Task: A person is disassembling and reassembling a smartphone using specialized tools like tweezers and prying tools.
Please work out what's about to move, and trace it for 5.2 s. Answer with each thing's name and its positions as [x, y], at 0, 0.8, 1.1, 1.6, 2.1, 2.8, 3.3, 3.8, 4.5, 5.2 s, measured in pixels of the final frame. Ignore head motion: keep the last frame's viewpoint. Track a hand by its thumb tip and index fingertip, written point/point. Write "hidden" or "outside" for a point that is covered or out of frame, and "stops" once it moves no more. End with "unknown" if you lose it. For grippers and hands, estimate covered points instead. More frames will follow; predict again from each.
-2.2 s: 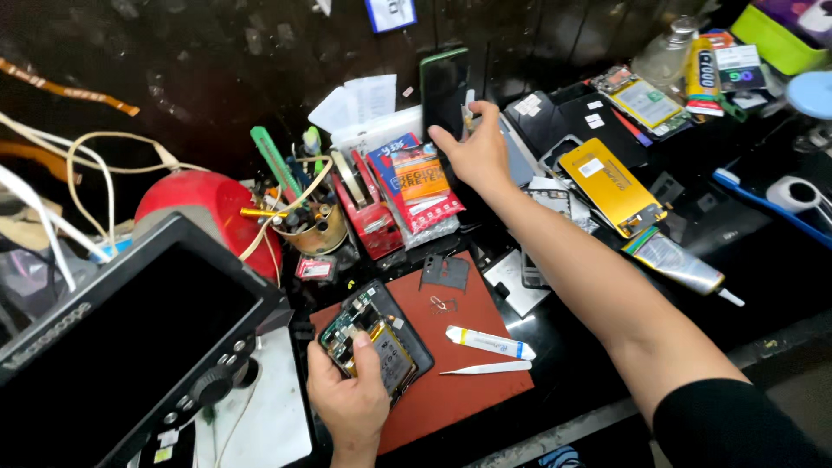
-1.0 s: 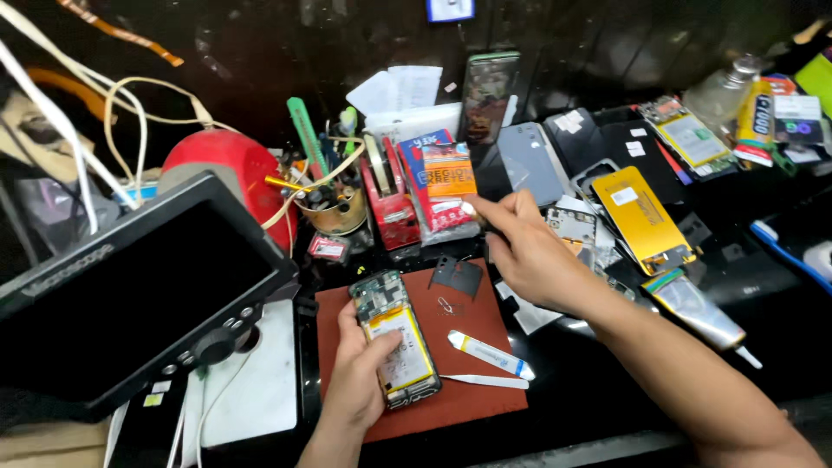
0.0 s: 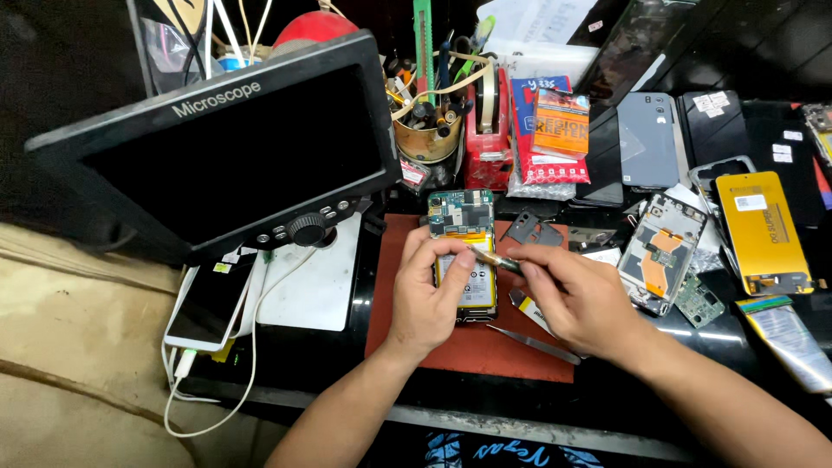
opened smartphone with yellow-edged battery: [463, 254] [465, 255] [465, 254] [462, 253] [456, 245] [456, 243] [457, 242] [456, 241] [462, 246] [490, 296]
slim precision screwdriver: [501, 263] [505, 269] [506, 268] [536, 259] [489, 249] [484, 247] [482, 244] [479, 243] [492, 248] [563, 248]
left hand: [471, 258]/[469, 249] [463, 257]/[473, 250] [462, 257]/[473, 250] [459, 260]/[423, 222] [452, 250]/[430, 209] [454, 253]/[434, 215] [456, 255]/[437, 217] [455, 253]/[438, 217] [463, 255]/[448, 215] [495, 288]/[491, 242]
right hand: [531, 264]/[508, 255] [527, 277]/[515, 269] [524, 278]/[512, 271] [544, 268]/[540, 258] [503, 261]/[501, 254] [493, 258]/[490, 251] [500, 257]/[493, 217] [498, 260]/[488, 224] [495, 257]/[487, 226] [530, 256]/[519, 248]

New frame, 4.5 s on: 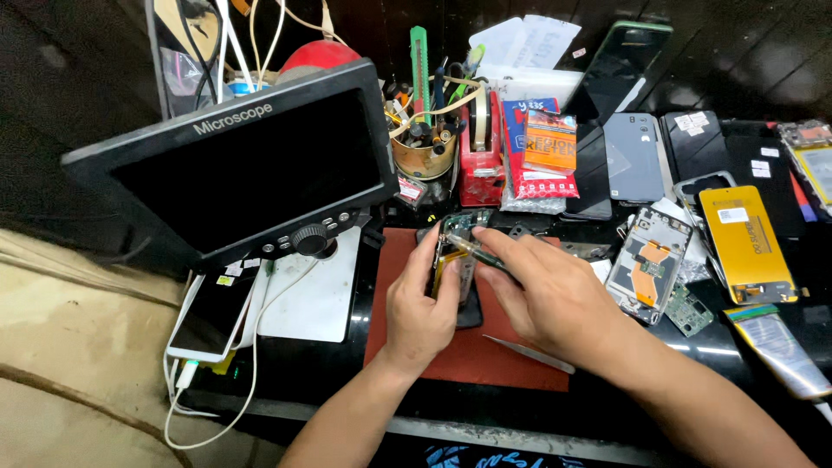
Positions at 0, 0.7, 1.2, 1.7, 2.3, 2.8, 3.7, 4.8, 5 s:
opened smartphone with yellow-edged battery: [455, 255] [483, 303] [490, 256] [467, 284] [477, 289] [482, 291] stops
slim precision screwdriver: [482, 255] [551, 256] [590, 279] [582, 311] [581, 327] [585, 338] [587, 344] [586, 338] [586, 337]
left hand: [455, 263]/[441, 225] [488, 296]/[483, 252] [455, 279]/[455, 229] [481, 302]/[473, 259] [496, 308]/[484, 260] [496, 308]/[485, 261] [493, 307]/[480, 262] [492, 310]/[477, 262] [489, 309]/[472, 262]
right hand: [485, 264]/[477, 234] [520, 264]/[510, 257] [541, 284]/[544, 281] [535, 316]/[531, 294] [544, 316]/[539, 313] [551, 316]/[546, 313] [555, 317]/[550, 318] [548, 322]/[552, 316] [545, 321]/[549, 318]

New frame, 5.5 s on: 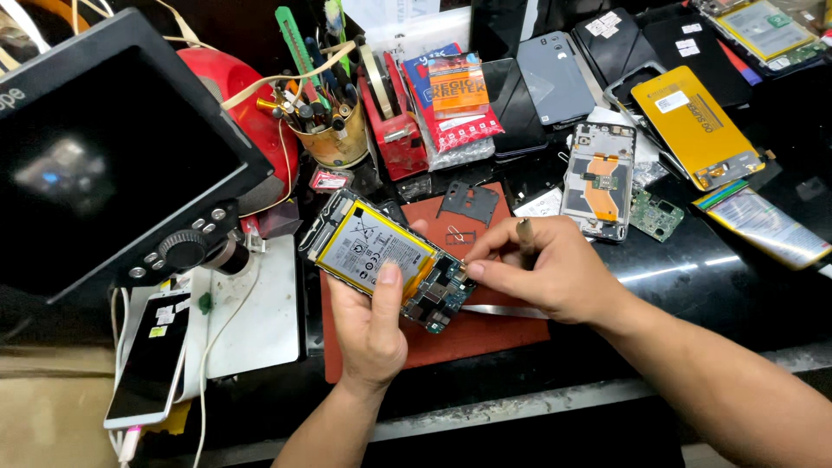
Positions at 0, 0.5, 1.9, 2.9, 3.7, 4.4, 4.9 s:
opened smartphone with yellow-edged battery: [386, 259] [390, 260] [407, 289] [394, 277] [386, 265] stops
slim precision screwdriver: [525, 242] [525, 239] [514, 240] [517, 244] [516, 243] [503, 247] [503, 251]
left hand: [392, 268]/[362, 219] [398, 269]/[377, 223] [435, 300]/[433, 256] [423, 292]/[412, 246] [402, 276]/[372, 232] [403, 266]/[391, 230] [400, 268]/[384, 228]
right hand: [472, 268]/[471, 267] [471, 269]/[474, 272] [476, 269]/[473, 267] [471, 269]/[470, 267] [465, 266]/[465, 265] [464, 276]/[456, 271] [458, 279]/[454, 271]

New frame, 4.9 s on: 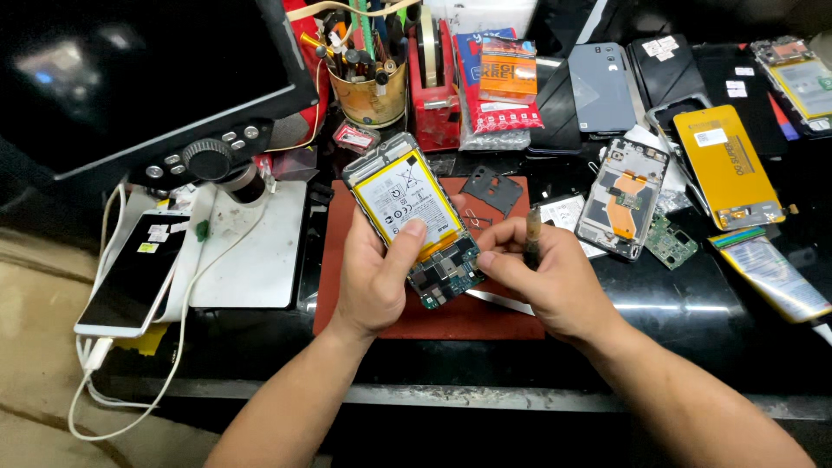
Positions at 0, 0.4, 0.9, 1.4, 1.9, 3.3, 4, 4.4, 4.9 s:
opened smartphone with yellow-edged battery: [415, 220] [417, 230] [421, 237] [429, 238] [393, 211] [455, 214] [411, 217] [450, 243] [441, 253]
slim precision screwdriver: [532, 239] [529, 241] [531, 241] [529, 238] [522, 240] [547, 125] [520, 179] [499, 244] [486, 264]
black plastic motherboard cover: [491, 189] [491, 189] [491, 189] [491, 189] [491, 189] [491, 189] [494, 171] [465, 199] [456, 209]
left hand: [434, 229]/[423, 187] [451, 244]/[441, 209] [449, 255]/[440, 227] [462, 255]/[453, 222] [407, 210]/[389, 173] [436, 234]/[441, 194] [415, 221]/[393, 170] [449, 252]/[446, 188] [421, 224]/[442, 215]
right hand: [481, 258]/[477, 249] [485, 258]/[479, 249] [487, 262]/[483, 253] [491, 264]/[485, 256] [479, 254]/[465, 245] [495, 134]/[492, 147] [505, 195]/[508, 165] [477, 213]/[464, 186] [468, 227]/[452, 205]

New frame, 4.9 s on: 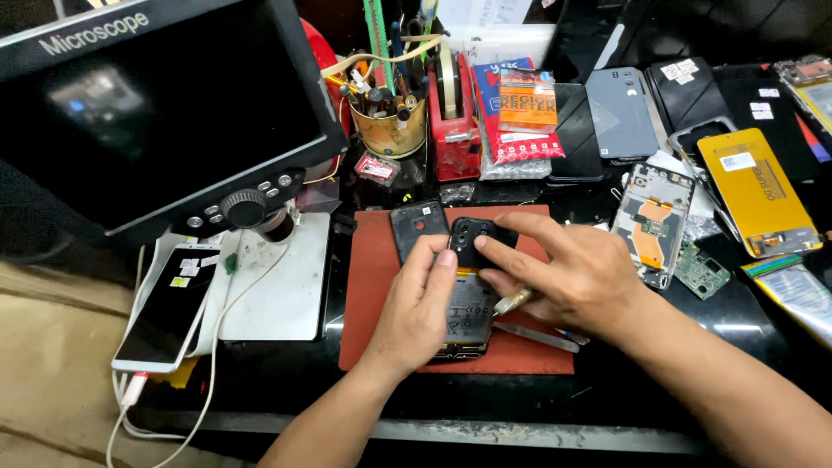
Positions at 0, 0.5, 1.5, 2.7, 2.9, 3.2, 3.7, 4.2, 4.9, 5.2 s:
opened smartphone with yellow-edged battery: [468, 287] [475, 289] [480, 309] [464, 304] [463, 306] [476, 282] [470, 288] [434, 240] [378, 218] [377, 219]
slim precision screwdriver: [515, 300] [568, 231] [569, 277] [537, 287] [536, 289] [554, 255] [538, 264] [554, 219] [474, 265] [452, 287]
black plastic motherboard cover: [482, 243] [481, 246] [483, 281] [465, 266] [467, 266] [482, 235] [473, 242] [432, 191] [367, 174] [367, 175]
left hand: [448, 259]/[468, 248] [447, 254]/[465, 259] [454, 272]/[479, 273] [438, 262]/[443, 272] [416, 252]/[444, 269] [464, 267]/[469, 244] [465, 257]/[461, 248] [442, 247]/[420, 212] [377, 224]/[352, 195] [377, 226]/[352, 197]
right hand: [495, 263]/[479, 242] [515, 245]/[500, 235] [506, 272]/[495, 274] [493, 278]/[486, 286] [487, 274]/[485, 286] [505, 248]/[495, 261] [500, 244]/[492, 254] [512, 214]/[500, 205] [486, 276]/[470, 254] [462, 298]/[449, 285]

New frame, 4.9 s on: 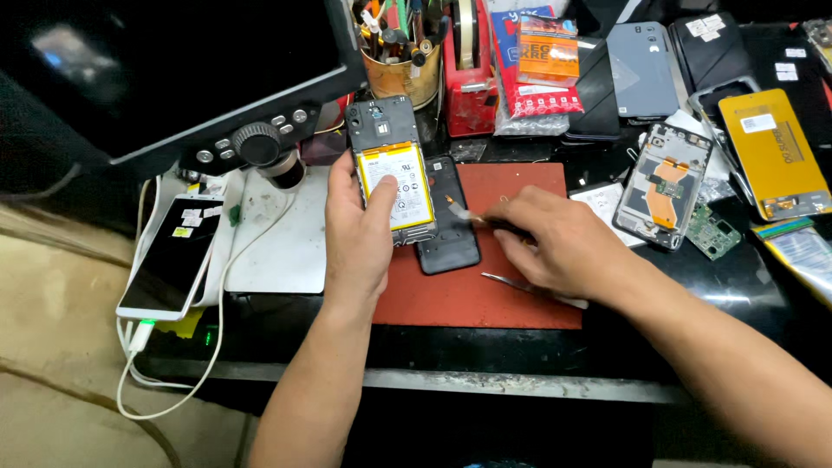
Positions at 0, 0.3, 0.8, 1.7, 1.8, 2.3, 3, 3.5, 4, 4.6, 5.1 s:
opened smartphone with yellow-edged battery: [391, 170] [390, 171] [390, 173] [455, 204] [454, 204] [448, 198] [446, 197] [454, 195] [477, 199] [480, 200] [483, 203]
slim precision screwdriver: [487, 222] [465, 243] [469, 235] [507, 210] [505, 212] [514, 220] [522, 222] [549, 190] [546, 181] stops
black plastic motherboard cover: [381, 122] [381, 124] [380, 125] [457, 152] [456, 151] [448, 146] [447, 145] [455, 149] [484, 166] [486, 169] [491, 174]
left hand: [391, 175]/[364, 146] [391, 177]/[363, 148] [392, 176]/[365, 148] [471, 213]/[469, 202] [471, 215]/[469, 205] [453, 202]/[460, 204] [458, 203]/[464, 202] [452, 210]/[462, 165] [474, 221]/[496, 176] [476, 227]/[499, 186] [469, 235]/[503, 189]
right hand: [500, 233]/[484, 211] [475, 255]/[461, 242] [492, 249]/[469, 243] [519, 215]/[508, 211] [518, 216]/[504, 216] [519, 225]/[507, 212] [524, 225]/[516, 211] [556, 197]/[551, 186] [553, 189]/[550, 180] [554, 190]/[551, 177] [572, 195]/[571, 151]

